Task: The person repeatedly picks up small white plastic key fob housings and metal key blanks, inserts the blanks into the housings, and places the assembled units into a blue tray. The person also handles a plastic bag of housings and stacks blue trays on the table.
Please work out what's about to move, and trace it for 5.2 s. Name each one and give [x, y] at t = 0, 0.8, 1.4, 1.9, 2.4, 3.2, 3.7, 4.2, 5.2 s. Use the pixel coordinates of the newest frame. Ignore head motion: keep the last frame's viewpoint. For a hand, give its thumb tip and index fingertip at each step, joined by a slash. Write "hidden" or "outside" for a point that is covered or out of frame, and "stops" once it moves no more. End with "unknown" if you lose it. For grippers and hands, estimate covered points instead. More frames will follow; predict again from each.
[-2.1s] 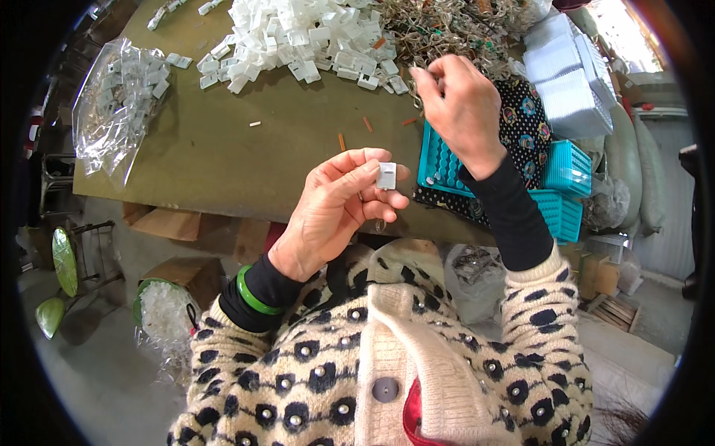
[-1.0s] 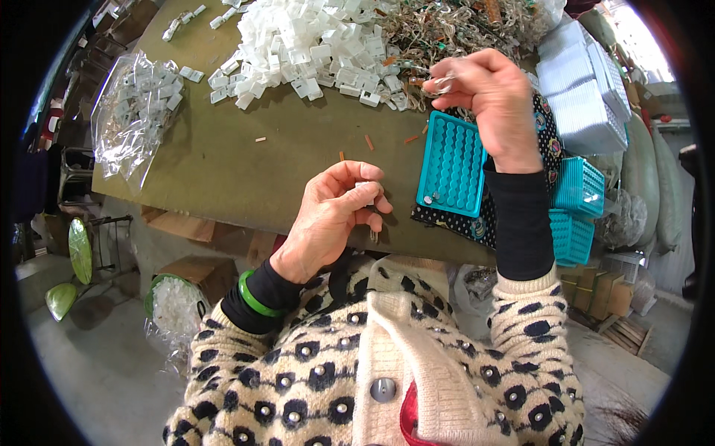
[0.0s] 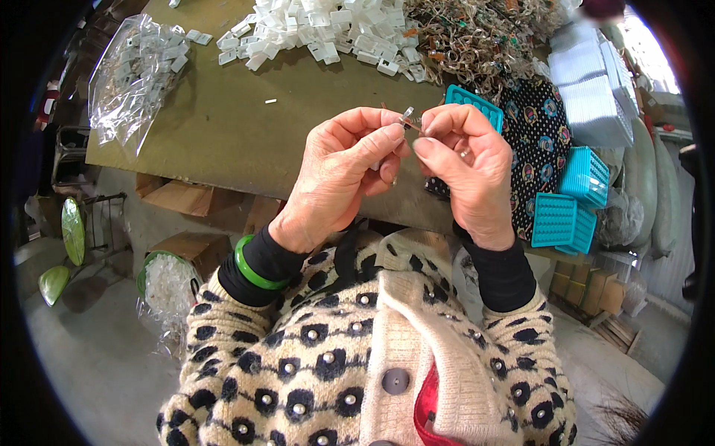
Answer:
closed white plastic housing: [377, 163] [359, 157] hidden hidden hidden hidden hidden hidden [365, 152]
hinged white plastic housing: hidden hidden hidden hidden hidden hidden [402, 103] [386, 148] [404, 128]
small metal insert with coiled wire: [410, 120] [402, 146] [403, 144] [418, 145] [427, 153] [407, 162] [439, 144] [431, 167] [428, 147]
left hand: [392, 123]/[403, 122] [395, 144]/[393, 145] [395, 144]/[392, 150] [410, 140]/[410, 153] [389, 78]/[375, 72] [374, 96]/[382, 78] [392, 106]/[392, 100] [420, 155]/[419, 142] [399, 154]/[400, 126]
right hand: [419, 143]/[432, 129] [420, 160]/[422, 153] [411, 162]/[417, 140] [422, 156]/[431, 142] [434, 161]/[439, 155] [414, 173]/[418, 165] [445, 152]/[449, 147] [432, 176]/[440, 172] [438, 153]/[437, 149]

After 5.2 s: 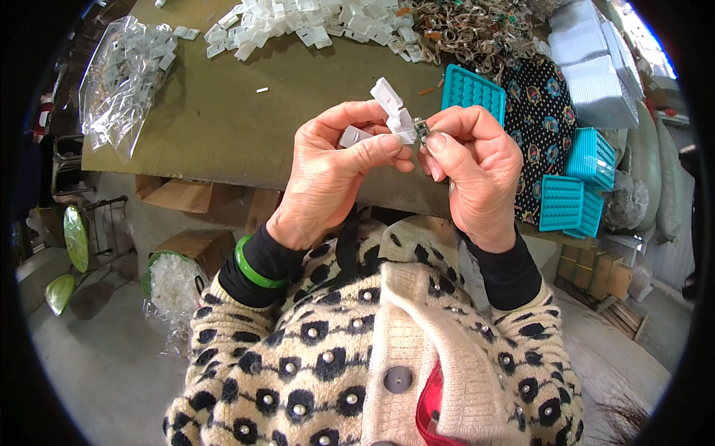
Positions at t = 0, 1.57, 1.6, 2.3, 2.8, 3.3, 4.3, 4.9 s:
closed white plastic housing: [354, 138] [355, 163] [358, 171] [365, 180] [368, 162] [374, 163] [375, 171] [363, 162]
hinged white plastic housing: [394, 111] [389, 142] [391, 151] [395, 167] [403, 148] [419, 142] [406, 161] [392, 153]
small metal insert with coiled wire: [421, 130] [399, 158] [399, 168] [391, 177] [399, 159] [412, 157] [402, 169] [392, 162]
empty teal plastic tray: [473, 100] [473, 100] [473, 100] [473, 100] [473, 100] [473, 100] [460, 126] [461, 123]
small bunch of silver button batteries: hidden [452, 153] [452, 153] [452, 153] [442, 153] [429, 156] hidden hidden
left hand: [391, 139]/[391, 109] [394, 156]/[389, 125] [395, 164]/[387, 128] [391, 185]/[394, 168] [398, 170]/[398, 150] [415, 170]/[415, 139] [403, 171]/[397, 159] [392, 162]/[384, 153]
right hand: [432, 137]/[431, 132] [408, 178]/[410, 164] [402, 186]/[404, 171] [453, 148]/[455, 145] [443, 161]/[446, 154] [430, 162]/[438, 154] [494, 135]/[498, 139] [493, 124]/[496, 127]

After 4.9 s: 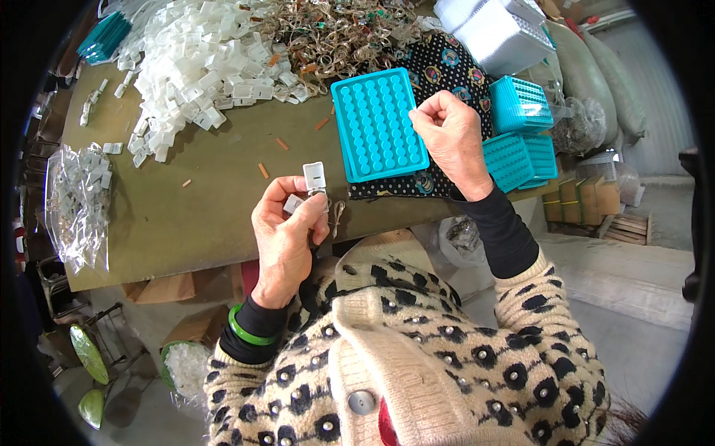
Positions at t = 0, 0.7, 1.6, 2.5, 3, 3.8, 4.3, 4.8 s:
hinged white plastic housing: [316, 185] [308, 185] [324, 202] [318, 198] [322, 168] [320, 158] [321, 171] [322, 184]
small metal insert with coiled wire: [318, 193] [312, 195] [328, 210] [320, 207] [327, 180] [324, 172] [322, 187] [324, 198]
empty teal plastic tray: [379, 125] [524, 169] [499, 168] stops
silver button battery: hidden hidden hidden hidden [383, 99] [333, 157] [324, 182] [320, 184]
left hand: [318, 194]/[309, 188] [311, 196]/[301, 186] [321, 212]/[320, 199] [317, 209]/[314, 197] [311, 181]/[322, 164] [308, 178]/[315, 154] [311, 189]/[313, 173] [322, 207]/[315, 185]
right hand: [410, 111]/[416, 113] [533, 179]/[527, 171] [458, 174]/[453, 160] [416, 122]/[416, 118] [387, 99]/[387, 96] [338, 157]/[338, 145] [328, 182]/[330, 172] [324, 197]/[311, 147]

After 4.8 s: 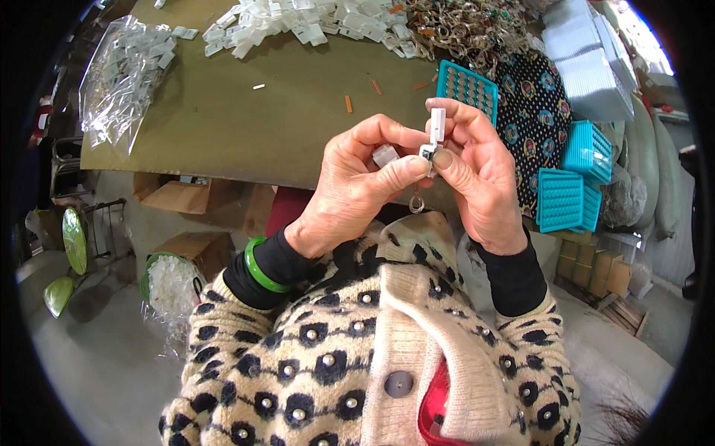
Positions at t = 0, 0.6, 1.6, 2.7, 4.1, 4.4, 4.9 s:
closed white plastic housing: [384, 156] [377, 147] hidden [262, 154] [325, 159] [333, 158] [361, 162]
hinged white plastic housing: [432, 140] [425, 133] [424, 154] [288, 139] [368, 151] [379, 152] [404, 160]
small metal insert with coiled wire: [428, 155] [413, 144] [404, 185] [312, 175] hidden hidden hidden
left hand: [423, 163]/[420, 139] [400, 140]/[414, 125] [403, 135]/[405, 155] [269, 142]/[273, 123] [346, 145]/[363, 129] [357, 143]/[374, 135] [392, 153]/[398, 148]
right hand: [435, 153]/[431, 101] [441, 126]/[441, 105] [406, 155]/[423, 131] [339, 79]/[348, 67] [397, 142]/[390, 133] [404, 151]/[399, 142] [425, 185]/[426, 170]

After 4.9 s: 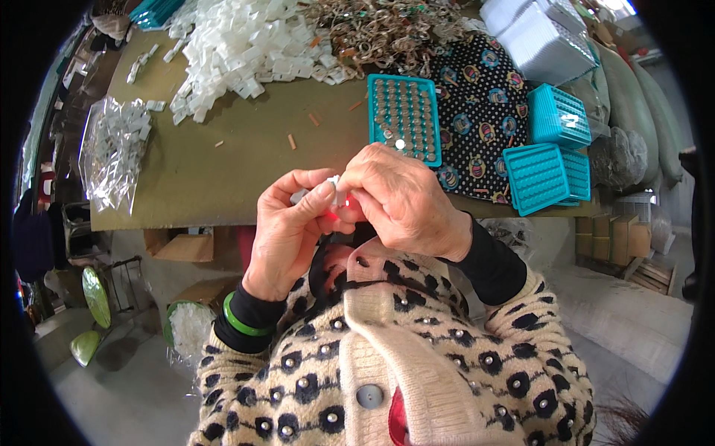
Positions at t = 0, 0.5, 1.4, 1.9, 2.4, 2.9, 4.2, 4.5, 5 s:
closed white plastic housing: [299, 197] [324, 187] [316, 179] [307, 184] [297, 170] [294, 175] hidden hidden hidden
hinged white plastic housing: [335, 187] [364, 183] [339, 192] [326, 205] [320, 200] [315, 195] hidden hidden hidden
small metal insert with coiled wire: hidden hidden [417, 64] [421, 88] [332, 144] [324, 148] [326, 186] [336, 175] [317, 177]
left hand: [323, 183]/[332, 177] [350, 178]/[355, 172] [341, 168]/[342, 170] [332, 173]/[343, 160] [334, 154]/[336, 146] [324, 154]/[328, 153] [303, 179]/[307, 185] [200, 127]/[185, 118] [208, 126]/[211, 130]
right hand: [360, 205]/[351, 192] [376, 188]/[377, 182] [418, 66]/[433, 77] [436, 62]/[440, 67] [361, 116]/[369, 117] [351, 164]/[341, 138] [338, 194]/[336, 184] [341, 184]/[341, 177] [321, 183]/[325, 180]

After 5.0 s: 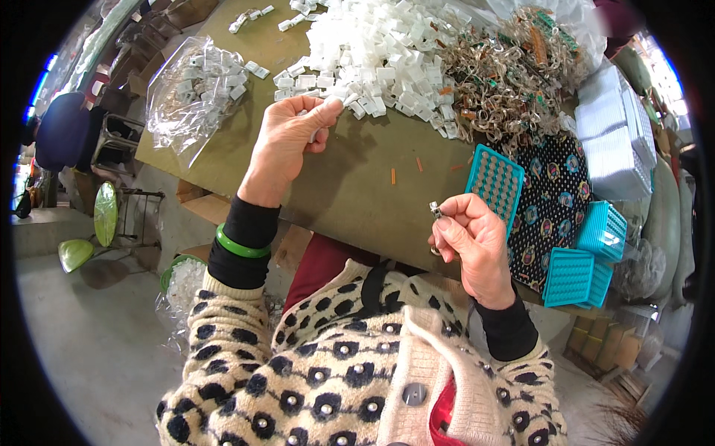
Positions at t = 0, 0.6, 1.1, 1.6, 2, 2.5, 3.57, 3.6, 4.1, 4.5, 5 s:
closed white plastic housing: hidden [396, 194] [405, 203] [409, 206] [405, 207] [396, 207] [405, 219] [408, 218] hidden hidden hidden
hinged white plastic housing: [338, 103] [441, 187] [450, 191] [450, 197] [445, 195] [435, 191] [443, 198] [445, 199] [461, 203] [457, 209] [448, 223]
small metal insert with coiled wire: [436, 211] [451, 183] [456, 197] [460, 208] [452, 215] [439, 206] [447, 213] [448, 213] [454, 215] [452, 216] [443, 229]
left hand: [335, 105]/[333, 110] [428, 194]/[438, 183] [435, 212]/[444, 184] [439, 218]/[441, 192] [441, 221]/[437, 198] [435, 210]/[430, 194] [445, 212]/[440, 178] [446, 213]/[442, 178] [449, 210]/[456, 201] [451, 220]/[453, 211] [441, 235]/[444, 220]
right hand: [440, 219]/[440, 215] [461, 189]/[455, 181] [462, 207]/[465, 201] [467, 219]/[468, 215] [458, 222]/[462, 217] [449, 227]/[458, 224] [450, 227]/[454, 222] [451, 228]/[456, 223] [520, 178]/[522, 174] [513, 183]/[521, 183] [524, 192]/[521, 181]

